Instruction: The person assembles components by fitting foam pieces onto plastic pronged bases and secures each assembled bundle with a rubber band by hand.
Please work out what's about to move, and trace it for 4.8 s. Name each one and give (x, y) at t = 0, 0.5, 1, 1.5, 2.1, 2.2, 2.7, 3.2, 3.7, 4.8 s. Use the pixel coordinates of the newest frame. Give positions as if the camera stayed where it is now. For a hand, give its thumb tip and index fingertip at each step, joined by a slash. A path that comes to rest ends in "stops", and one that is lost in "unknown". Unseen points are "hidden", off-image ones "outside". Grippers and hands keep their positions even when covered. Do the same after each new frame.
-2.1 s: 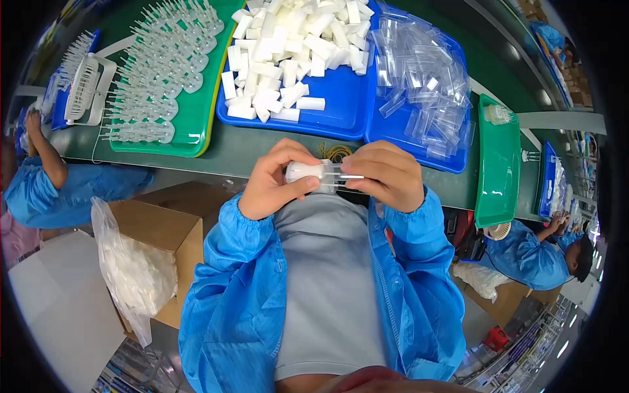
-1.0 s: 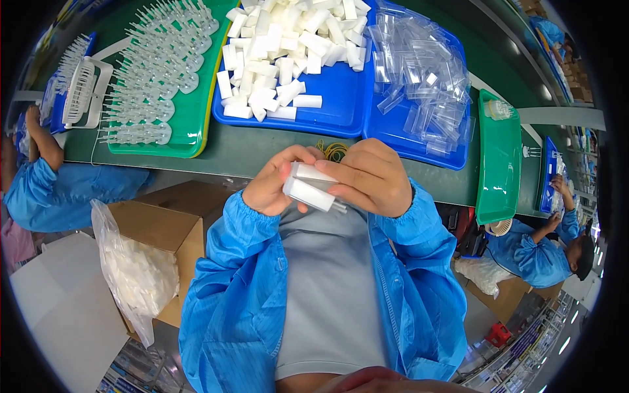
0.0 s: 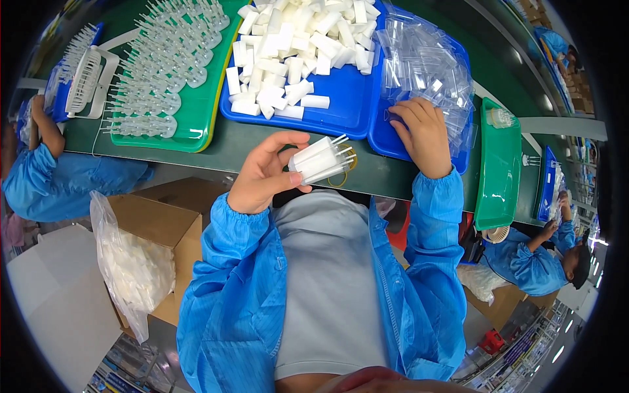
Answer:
pronged base filled with white foam wedges: (317, 161) (322, 171) (320, 184) (315, 195) (306, 197) (305, 199) (299, 195) (304, 190) (319, 172) (322, 168)
clear plastic sleeve: hidden hidden hidden hidden (377, 203) (377, 204) (381, 187) (383, 170) (386, 152) (352, 163)
left hand: (302, 179)/(305, 133) (300, 176)/(313, 142) (298, 174)/(316, 156) (294, 179)/(316, 175) (290, 178)/(311, 177) (290, 180)/(311, 180) (287, 180)/(306, 177) (289, 180)/(309, 164) (308, 193)/(319, 155) (319, 184)/(317, 157)
right hand: (399, 122)/(395, 108) (381, 171)/(361, 157) (377, 180)/(353, 173) (376, 190)/(344, 187) (384, 206)/(332, 193) (385, 206)/(330, 192) (376, 201)/(326, 187) (370, 197)/(329, 184) (378, 161)/(383, 135) (352, 173)/(359, 153)

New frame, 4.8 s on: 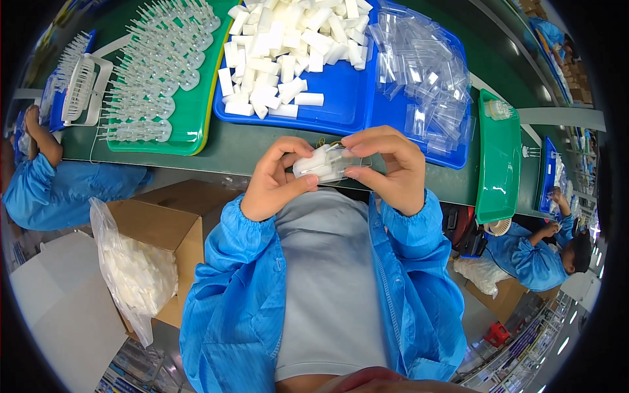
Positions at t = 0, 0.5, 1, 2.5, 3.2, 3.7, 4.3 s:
pronged base filled with white foam wedges: (317, 166) (319, 169) (322, 169) (314, 177) (313, 171) (315, 182) (312, 163)
clear plastic sleeve: (348, 160) (341, 162) (355, 160) (343, 169) (349, 168) (320, 170) hidden
left hand: (315, 182)/(313, 155) (325, 180)/(320, 157) (323, 178)/(321, 158) (323, 183)/(321, 166) (278, 160)/(301, 145) (283, 155)/(310, 154) (301, 180)/(304, 135)
right hand: (348, 170)/(354, 150) (344, 172)/(342, 139) (362, 167)/(365, 137) (358, 181)/(359, 163) (361, 179)/(362, 162) (335, 187)/(334, 167) (415, 132)/(423, 115)

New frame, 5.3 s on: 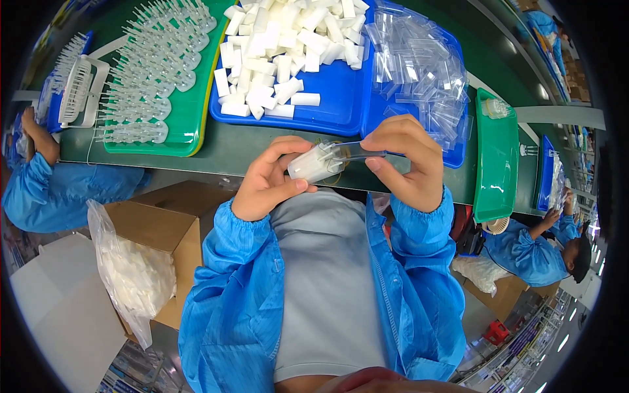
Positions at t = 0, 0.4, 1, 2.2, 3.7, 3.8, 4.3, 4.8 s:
pronged base filled with white foam wedges: (314, 163) (313, 164) (315, 168) (309, 167) (313, 172) (311, 171) (308, 172) (297, 174)
clear plastic sleeve: (360, 151) (356, 147) (349, 162) (351, 152) (342, 166) (339, 166) (342, 168) (315, 165)
left hand: (306, 184)/(310, 145) (304, 185)/(310, 148) (314, 181)/(315, 153) (308, 177)/(308, 152) (316, 174)/(317, 161) (316, 174)/(317, 162) (313, 176)/(315, 155) (264, 154)/(293, 139)
right hand: (369, 160)/(370, 145) (371, 159)/(367, 141) (353, 171)/(349, 124) (365, 163)/(370, 154) (351, 177)/(352, 158) (349, 178)/(350, 160) (356, 180)/(351, 162) (340, 173)/(332, 156)

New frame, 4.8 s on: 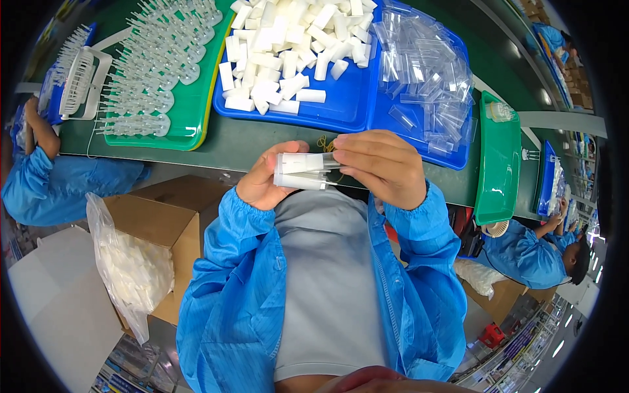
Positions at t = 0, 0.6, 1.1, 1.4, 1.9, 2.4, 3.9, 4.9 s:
pronged base filled with white foam wedges: (301, 171) (295, 160) (280, 153) (280, 157) (291, 163) (305, 168) stops
yellow rubber band: hidden (335, 173) (333, 174) (344, 165) (372, 153) (341, 170) (304, 170) (305, 161)
left hand: (268, 150)/(297, 136) (259, 151)/(287, 145) (289, 170)/(293, 118) (309, 173)/(299, 146) (319, 179)/(309, 153) (328, 184)/(313, 134) (323, 175)/(284, 98) (293, 150)/(322, 152)
right hand: (345, 171)/(337, 153) (363, 163)/(360, 147) (343, 171)/(343, 164) (355, 168)/(355, 165) (380, 151)/(378, 140) (332, 200)/(326, 150) (312, 196)/(292, 156) (311, 193)/(307, 135)

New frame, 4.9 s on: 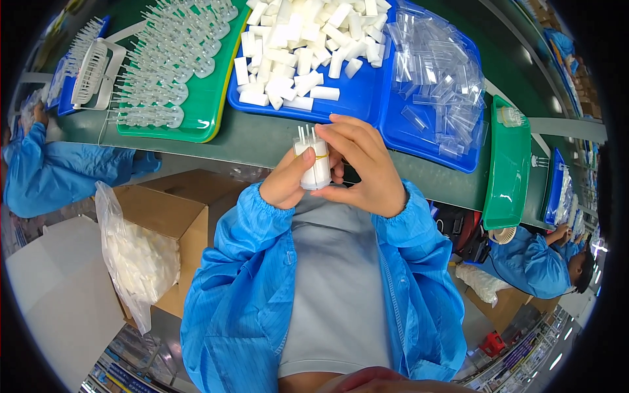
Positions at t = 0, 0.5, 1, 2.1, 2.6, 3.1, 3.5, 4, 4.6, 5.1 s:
pronged base filled with white foam wedges: (313, 163) (316, 164) (318, 174) (525, 126) stops
yellow rubber band: (317, 157) (309, 160) (317, 191) hidden hidden hidden hidden hidden hidden hidden
translucent plastic pronged base: (169, 117) (169, 117) (169, 117) (169, 117) (169, 117) (169, 117) (171, 115) (201, 98) (281, 116) (293, 127)
white foam wedge: (324, 92) (324, 92) (324, 92) (324, 92) (324, 92) (324, 92) (327, 97) (369, 102) (354, 126) (344, 132)
left hand: (306, 145)/(334, 149) (325, 166)/(341, 149) (328, 203)/(347, 154) (310, 171)/(315, 135) (207, 124)/(186, 122) (191, 119)/(169, 118) (191, 117)/(172, 113) (209, 111)/(195, 85) (246, 114)/(269, 89) (261, 119)/(281, 103)
right hand: (322, 189)/(320, 130) (328, 188)/(325, 137) (326, 208)/(334, 137) (511, 127)/(515, 124) (523, 135)/(533, 136) (404, 111)/(397, 91) (337, 106)/(333, 89) (365, 111)/(373, 102) (368, 134)/(363, 117) (364, 138)/(356, 124)

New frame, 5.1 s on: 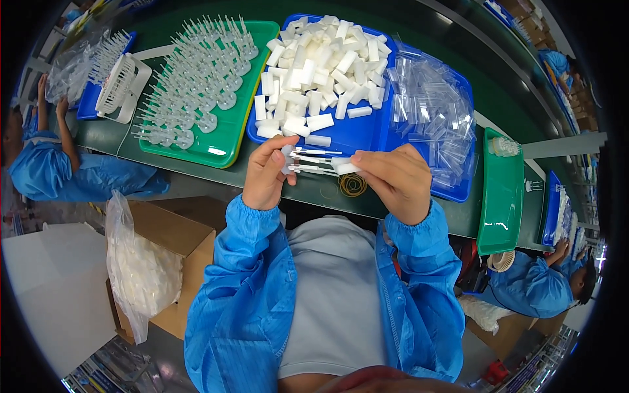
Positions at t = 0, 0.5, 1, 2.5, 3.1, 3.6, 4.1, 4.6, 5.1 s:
translucent plastic pronged base: (305, 160) (312, 164) (320, 172) (313, 168) (316, 171) (318, 175) (315, 177) (323, 190) (320, 181)
white foam wedge: (347, 165) (355, 158) (344, 172) (318, 174) (321, 177) (324, 183) (321, 185) (333, 200) (329, 189)
white foam wedge: (360, 112) (360, 112) (360, 112) (368, 137) (365, 155) (354, 163) (352, 168) (325, 182) (326, 175)
left hand: (276, 152)/(294, 139) (293, 162)/(306, 140) (307, 176)/(313, 151) (294, 172)/(299, 153) (299, 176)/(297, 158) (303, 180)/(303, 161) (300, 180)/(301, 162) (313, 190)/(314, 171) (309, 190)/(312, 161)
right hand: (363, 171)/(357, 159) (366, 167)/(362, 153) (368, 181)/(353, 167) (374, 147)/(374, 136) (382, 168)/(363, 154) (372, 177)/(354, 163) (373, 177)/(356, 167) (356, 191)/(341, 178) (359, 126)/(348, 108)

